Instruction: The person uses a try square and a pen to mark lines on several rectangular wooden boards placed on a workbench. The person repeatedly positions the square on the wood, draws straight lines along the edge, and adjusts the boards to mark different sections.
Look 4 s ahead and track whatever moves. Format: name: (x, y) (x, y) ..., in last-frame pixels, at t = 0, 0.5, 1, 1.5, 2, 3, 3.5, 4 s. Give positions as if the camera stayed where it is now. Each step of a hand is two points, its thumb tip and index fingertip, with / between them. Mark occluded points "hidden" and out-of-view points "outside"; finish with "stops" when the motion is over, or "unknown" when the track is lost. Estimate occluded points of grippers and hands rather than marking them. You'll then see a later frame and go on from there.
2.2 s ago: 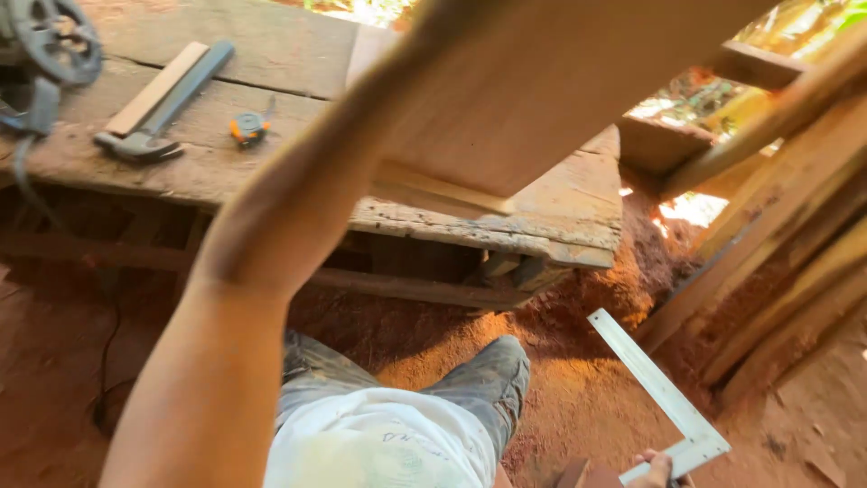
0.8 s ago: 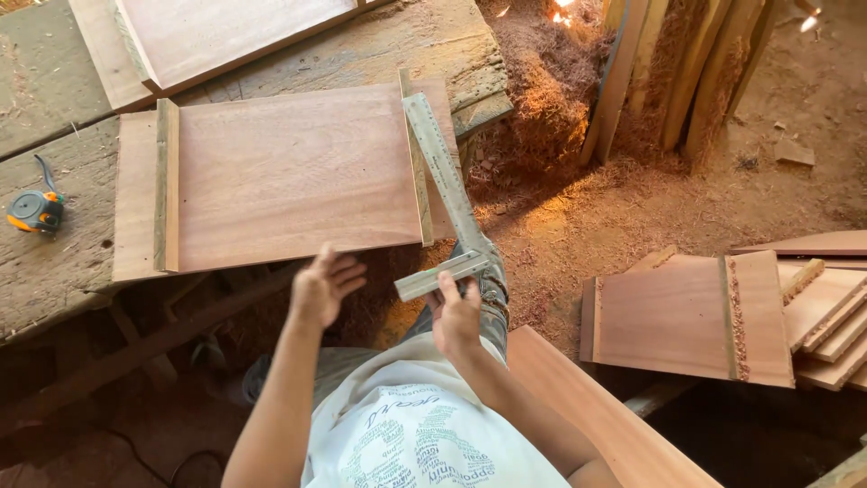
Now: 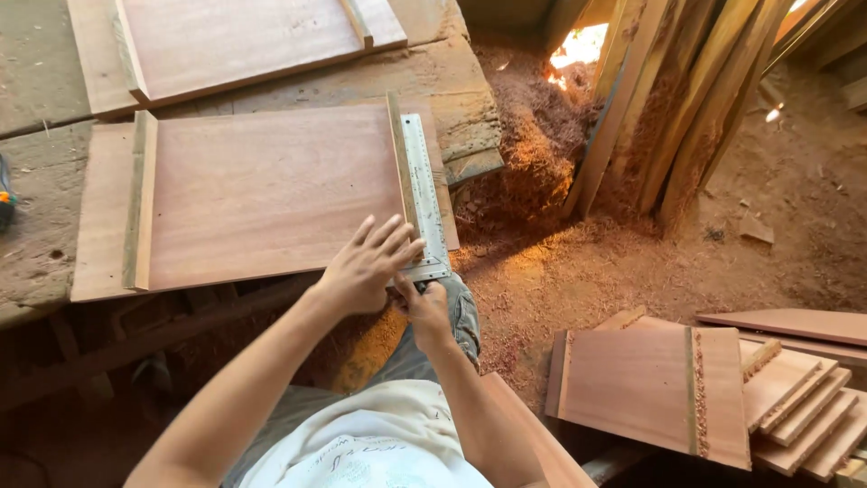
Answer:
wooden board with two cross strips: (271, 197) (273, 204) (243, 200) (211, 204) (198, 204) (215, 204) stops
metal try square: (428, 210) (429, 205) (405, 208) (372, 204) (363, 205) (362, 208) (369, 198) (370, 202)
pen with black cap: hidden (457, 274) hidden hidden hidden (396, 279) (405, 276) (405, 278)
left hand: (381, 281)/(411, 238) (388, 283)/(422, 230) (369, 282)/(388, 230) (354, 286)/(375, 220) (343, 292)/(366, 225) (344, 283)/(367, 222) (348, 277)/(374, 219) (351, 281)/(376, 220)
right hand: (402, 276)/(399, 280) (443, 259)/(438, 250) (410, 255)/(403, 254) (372, 260)/(370, 259) (378, 258)/(375, 252) (377, 267)/(374, 259) (388, 265)/(385, 253) (385, 266)/(381, 257)

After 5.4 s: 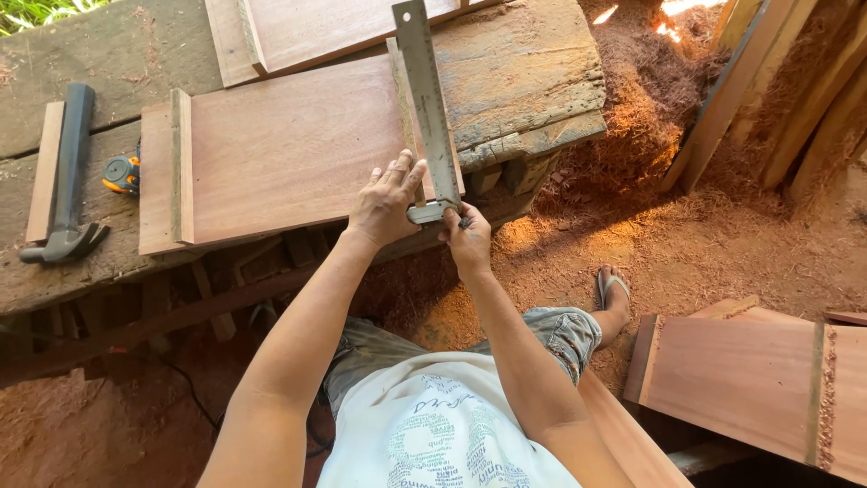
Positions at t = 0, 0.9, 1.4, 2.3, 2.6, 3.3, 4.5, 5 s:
metal try square: (433, 129) (459, 147) (444, 143) (471, 142) (474, 144) (475, 152) (544, 181) (545, 182)
pen with black cap: (466, 221) (465, 231) (464, 221) (481, 225) (484, 226) (483, 227) (539, 258) (536, 260)
left hand: (419, 223)/(419, 158) (416, 230)/(416, 160) (415, 224)/(424, 171) (430, 235)/(428, 156) (429, 235)/(430, 161) (429, 231)/(431, 165) (419, 204)/(417, 178) (421, 194)/(420, 174)
right hand: (445, 208)/(443, 203) (444, 215)/(447, 213) (442, 207)/(443, 203) (461, 212)/(460, 212) (465, 213)/(464, 212) (464, 216)/(463, 210) (522, 248)/(523, 246) (519, 250)/(521, 249)

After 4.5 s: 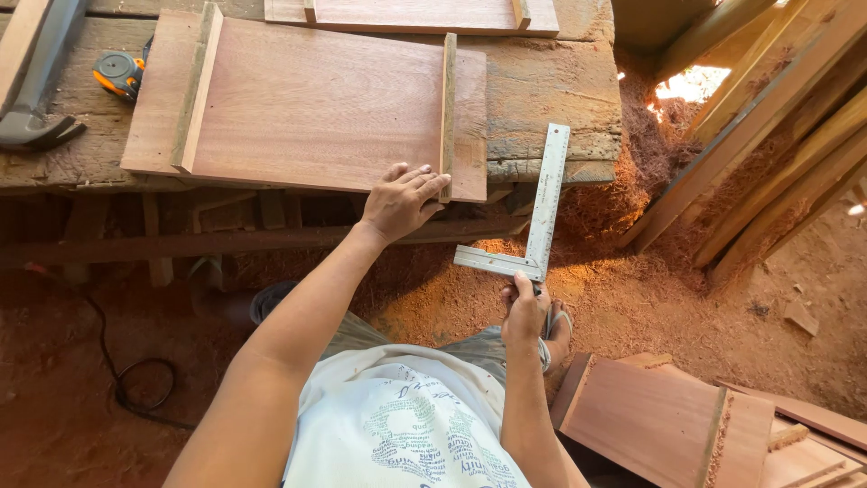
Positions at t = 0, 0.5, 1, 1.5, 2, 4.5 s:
wooden board with two cross strips: (314, 108) (322, 104) (325, 120) (320, 131) (315, 116) (475, 64)
metal try square: (545, 217) (545, 218) (605, 173) (570, 144) (608, 112) (608, 112)
pen with black cap: (536, 287) (533, 289) (589, 251) (554, 206) (486, 219) hidden
right hand: (523, 274)/(524, 272) (520, 275)/(521, 274) (582, 225)/(586, 224) (546, 186)/(541, 204) (476, 198)/(466, 198) (623, 205)/(617, 189)

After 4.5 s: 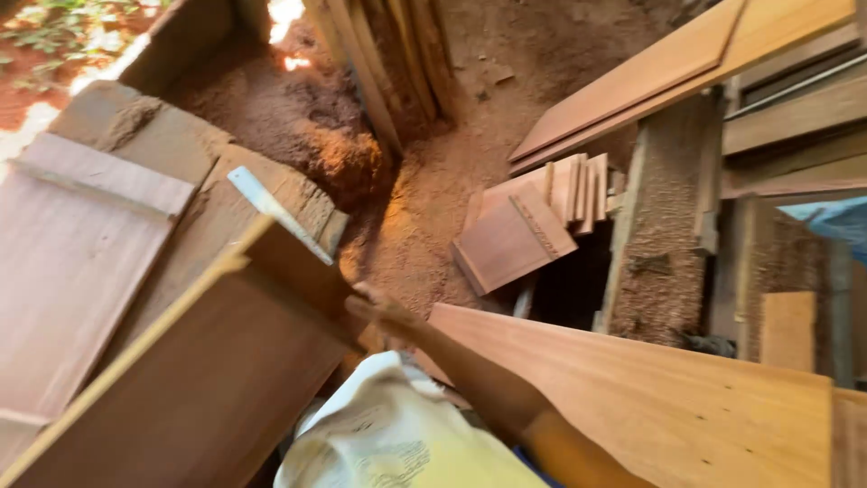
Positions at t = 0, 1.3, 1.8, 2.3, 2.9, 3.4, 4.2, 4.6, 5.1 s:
wooden board with two cross strips: (183, 380) (176, 441) (79, 464) (152, 411) (171, 405) (229, 371) (226, 434) (191, 465) (128, 411)
right hand: (362, 310)/(353, 293) (325, 322)/(320, 316) (261, 321)/(267, 294) (287, 326)/(279, 303) (331, 317)/(336, 303) (372, 316)/(379, 297) (371, 363)/(379, 370) (326, 450)/(347, 426) (248, 414)/(270, 390)

